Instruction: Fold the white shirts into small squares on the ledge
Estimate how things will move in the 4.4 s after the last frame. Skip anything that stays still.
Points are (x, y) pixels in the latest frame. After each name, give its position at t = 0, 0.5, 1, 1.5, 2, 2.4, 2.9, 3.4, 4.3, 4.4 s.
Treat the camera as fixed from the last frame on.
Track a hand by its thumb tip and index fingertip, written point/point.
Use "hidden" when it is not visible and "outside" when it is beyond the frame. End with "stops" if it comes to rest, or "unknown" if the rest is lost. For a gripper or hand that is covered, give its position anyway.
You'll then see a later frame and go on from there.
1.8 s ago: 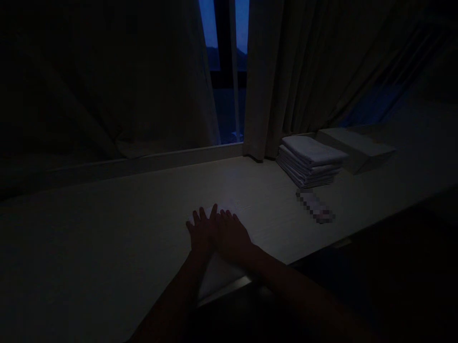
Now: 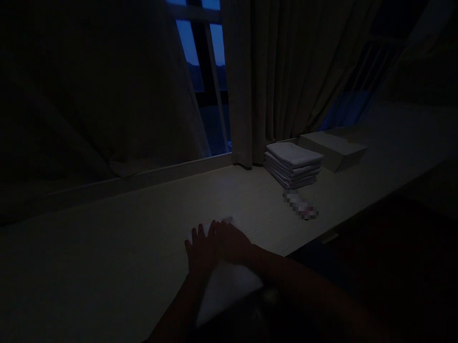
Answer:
folded white shirt: (223, 268) (218, 244) (216, 239) (216, 238) (213, 240) (215, 239) (212, 238) stops
left hand: (216, 238)/(213, 222) (216, 220)/(213, 208) (216, 232)/(213, 218) (210, 273)/(209, 251) (211, 271)/(212, 251) (209, 272)/(211, 252) (210, 274)/(211, 256) (210, 271)/(208, 251) stops
right hand: (213, 244)/(211, 228) (219, 218)/(220, 208) (218, 215)/(220, 204) (217, 217)/(219, 206) (200, 242)/(204, 224) (203, 245)/(208, 226) (192, 255)/(190, 240) (185, 229)/(191, 216) (194, 266)/(196, 247) (207, 261)/(208, 243)

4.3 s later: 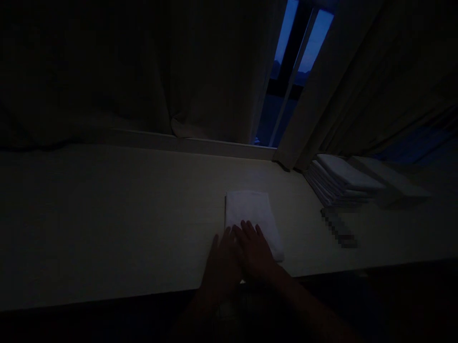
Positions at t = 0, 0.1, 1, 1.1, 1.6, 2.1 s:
left hand: (245, 255)/(246, 232) (244, 255)/(246, 235) (260, 224)/(259, 209) (257, 218)/(255, 203) (250, 209)/(243, 195) (250, 210)/(244, 195)
right hand: (234, 243)/(234, 225) (244, 244)/(245, 226) (257, 234)/(259, 218) (256, 234)/(259, 217) (250, 224)/(252, 211) (250, 201)/(252, 193)

